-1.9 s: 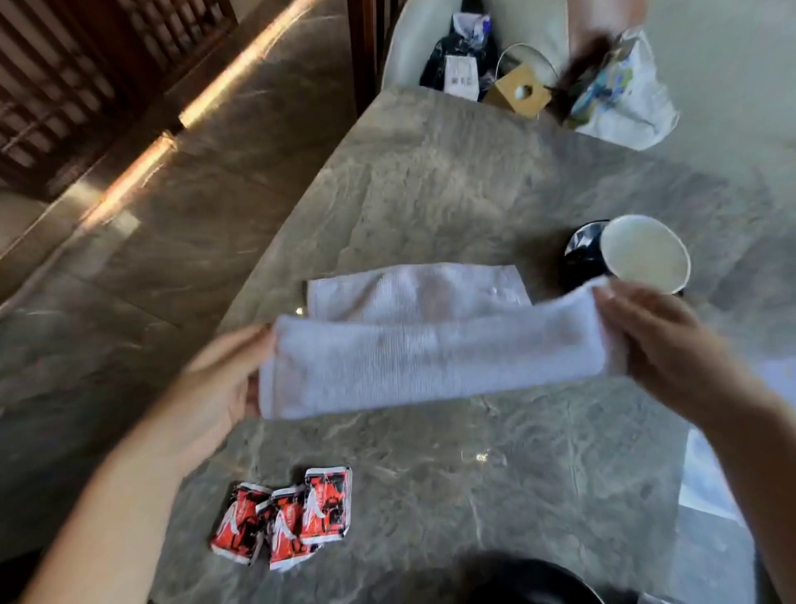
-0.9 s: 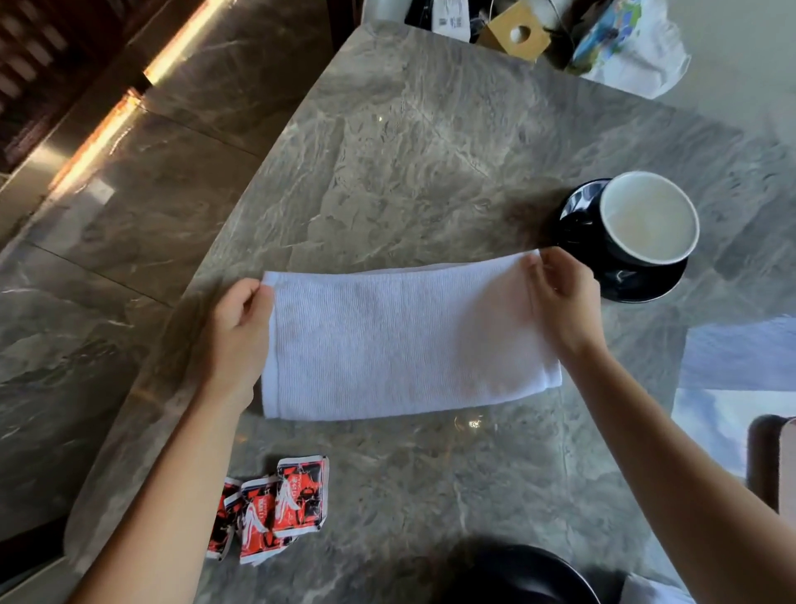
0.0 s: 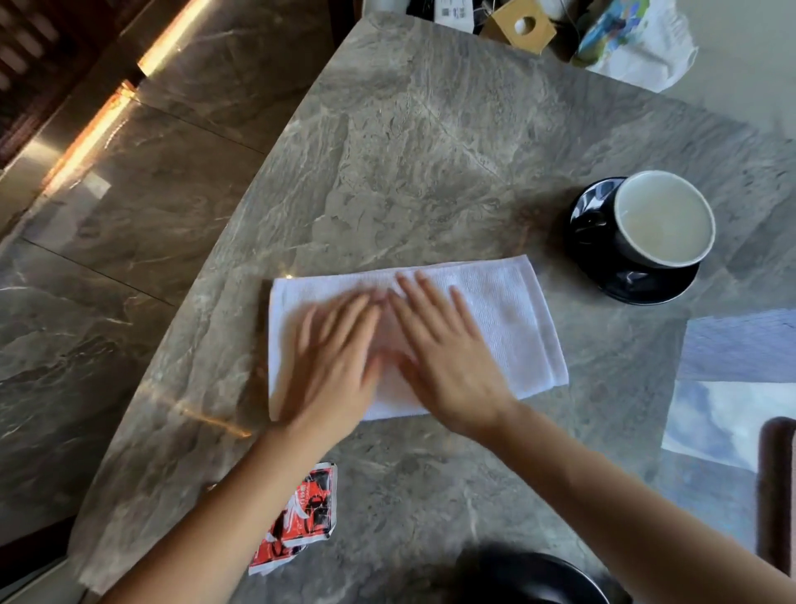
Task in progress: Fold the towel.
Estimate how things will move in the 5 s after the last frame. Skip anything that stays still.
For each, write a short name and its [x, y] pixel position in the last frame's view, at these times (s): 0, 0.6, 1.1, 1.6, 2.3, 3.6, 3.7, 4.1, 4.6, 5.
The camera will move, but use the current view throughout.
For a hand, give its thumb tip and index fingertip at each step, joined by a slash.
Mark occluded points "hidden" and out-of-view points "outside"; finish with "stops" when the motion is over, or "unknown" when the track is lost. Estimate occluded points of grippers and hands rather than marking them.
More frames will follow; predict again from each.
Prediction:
white towel: [417, 336] [417, 336] [418, 325] [395, 300] [402, 297] [419, 392] stops
left hand: [374, 350]/[373, 303] [361, 350]/[339, 293] [340, 352]/[337, 307] [334, 418]/[340, 385] [364, 445]/[360, 410] [355, 325]/[338, 356] [356, 326]/[338, 355] [356, 355]/[341, 305] [398, 407]/[388, 340] [411, 413]/[381, 340]
right hand: [396, 346]/[395, 290] [458, 331]/[470, 275] [485, 287]/[469, 274] [397, 295]/[385, 261] [462, 414]/[464, 406] [488, 318]/[480, 322] [488, 319]/[479, 320] [474, 336]/[474, 305] [396, 398]/[414, 331] [441, 391]/[473, 323]

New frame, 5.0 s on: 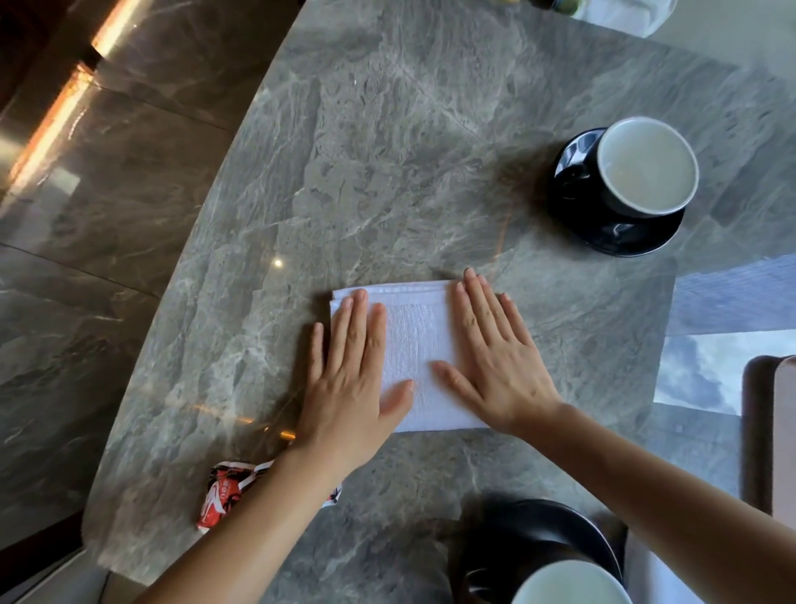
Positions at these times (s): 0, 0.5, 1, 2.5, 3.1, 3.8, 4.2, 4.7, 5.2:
white towel: [413, 356] [413, 356] [413, 356] [453, 351] [465, 340] [467, 336] [467, 336] [467, 336] [469, 352]
left hand: [407, 380]/[372, 311] [414, 381]/[374, 307] [378, 439]/[378, 407] [416, 386]/[422, 394] [469, 413]/[456, 333] [462, 463]/[457, 356] [462, 463]/[451, 353] [476, 431]/[473, 341] [443, 345]/[426, 312]
right hand: [435, 356]/[462, 287] [436, 360]/[459, 286] [472, 421]/[482, 400] [473, 255]/[472, 258] [455, 251]/[459, 253] [430, 264]/[440, 222] [433, 243]/[442, 198] [457, 228]/[460, 218] [498, 330]/[515, 345]

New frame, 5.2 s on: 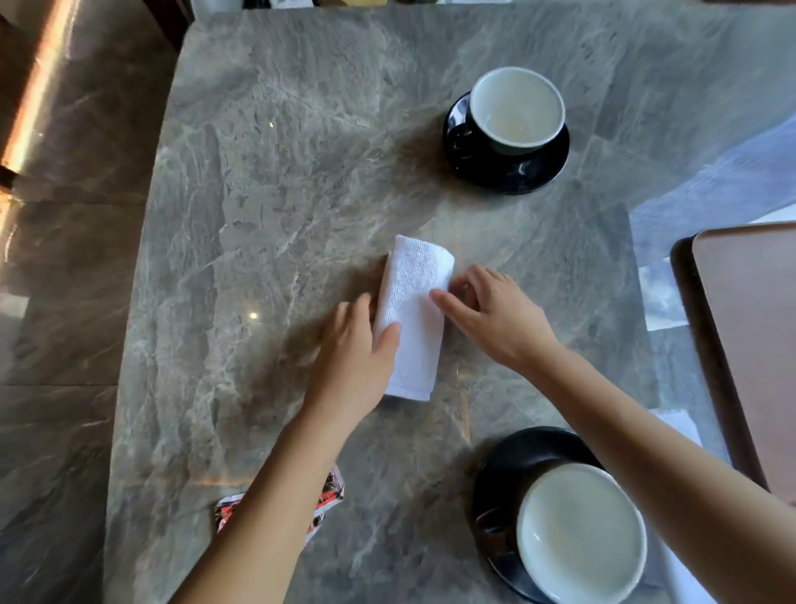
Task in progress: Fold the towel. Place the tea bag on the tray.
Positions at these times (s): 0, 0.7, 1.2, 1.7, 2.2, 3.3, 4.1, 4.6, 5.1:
white towel: [414, 318] [459, 311] [548, 283] [608, 227] [615, 145] [599, 136] stops
bunch of red tea bag packets: [317, 498] [317, 498] [317, 498] [317, 498] [317, 498] [317, 498] [317, 498] [289, 509] [279, 522]
left hand: [393, 321]/[372, 298] [442, 312]/[443, 298] [532, 288]/[521, 276] [591, 256]/[579, 211] [623, 197]/[605, 157] [541, 273]/[513, 192] [282, 500]/[229, 446] [287, 513]/[255, 497] [280, 509]/[264, 503]
right hand: [435, 290]/[460, 300] [454, 284]/[459, 274] [550, 256]/[534, 255] [606, 205]/[602, 196] [614, 130]/[635, 101] [537, 218]/[551, 156] [315, 470]/[286, 395] [312, 489]/[294, 436] [293, 502]/[264, 473]

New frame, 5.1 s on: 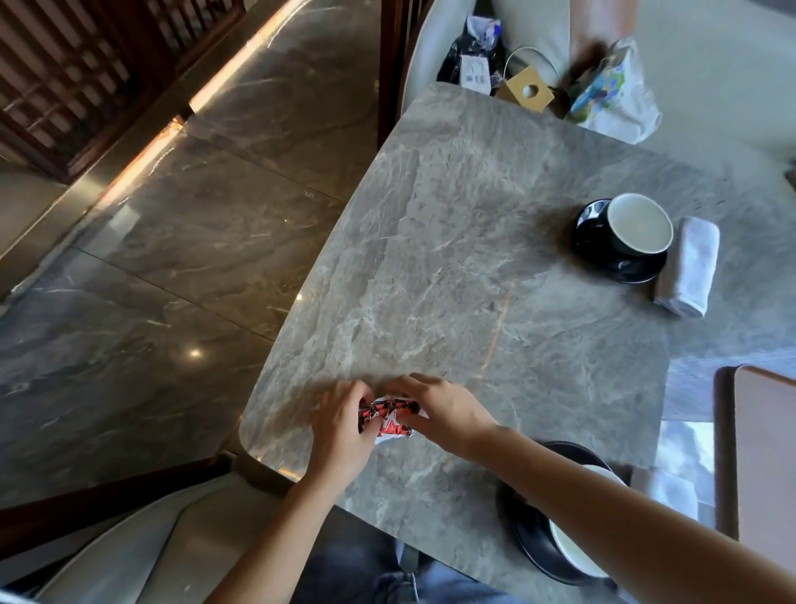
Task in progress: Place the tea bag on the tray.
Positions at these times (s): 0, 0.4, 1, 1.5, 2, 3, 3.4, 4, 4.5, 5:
bunch of red tea bag packets: [388, 417] [381, 409] [371, 408] [312, 415] [301, 403] [375, 424] [399, 410] [548, 435] [735, 495] [794, 444]
left hand: [378, 416]/[372, 405] [373, 403]/[370, 396] [371, 389]/[385, 387] [315, 406]/[331, 392] [311, 390]/[319, 377] [382, 382]/[404, 381] [396, 397]/[409, 388] [556, 427]/[548, 409] [754, 477]/[748, 474] outside/[795, 431]
right hand: [397, 411]/[382, 385] [394, 405]/[394, 379] [374, 402]/[361, 386] [351, 406]/[352, 365] [389, 412]/[375, 406] [365, 438]/[358, 355] [435, 359]/[428, 339] [616, 401]/[567, 395] outside/[765, 486] outside

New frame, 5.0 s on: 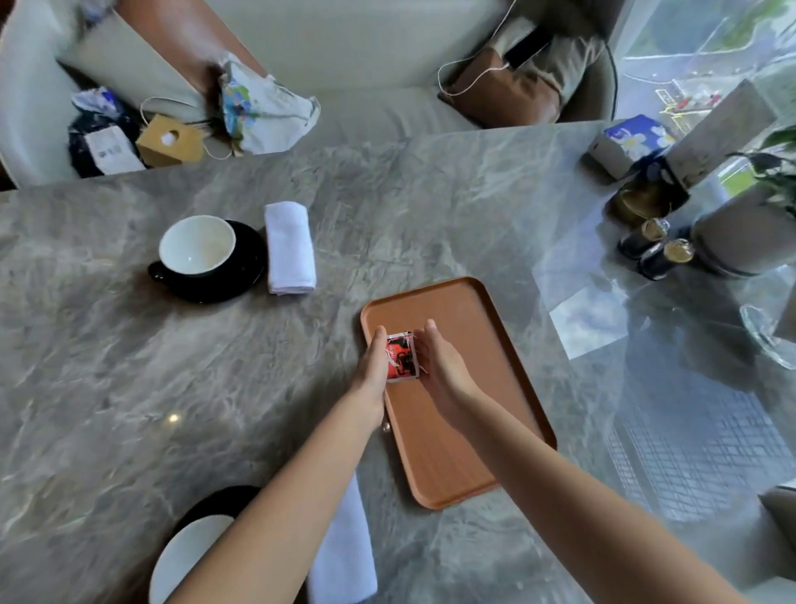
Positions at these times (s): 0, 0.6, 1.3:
bunch of red tea bag packets: [400, 356] [392, 318] [385, 320]
left hand: [385, 326]/[405, 341] [373, 293]/[398, 303] [368, 290]/[372, 304]
right hand: [422, 323]/[399, 345] [410, 291]/[392, 318] [400, 296]/[383, 313]

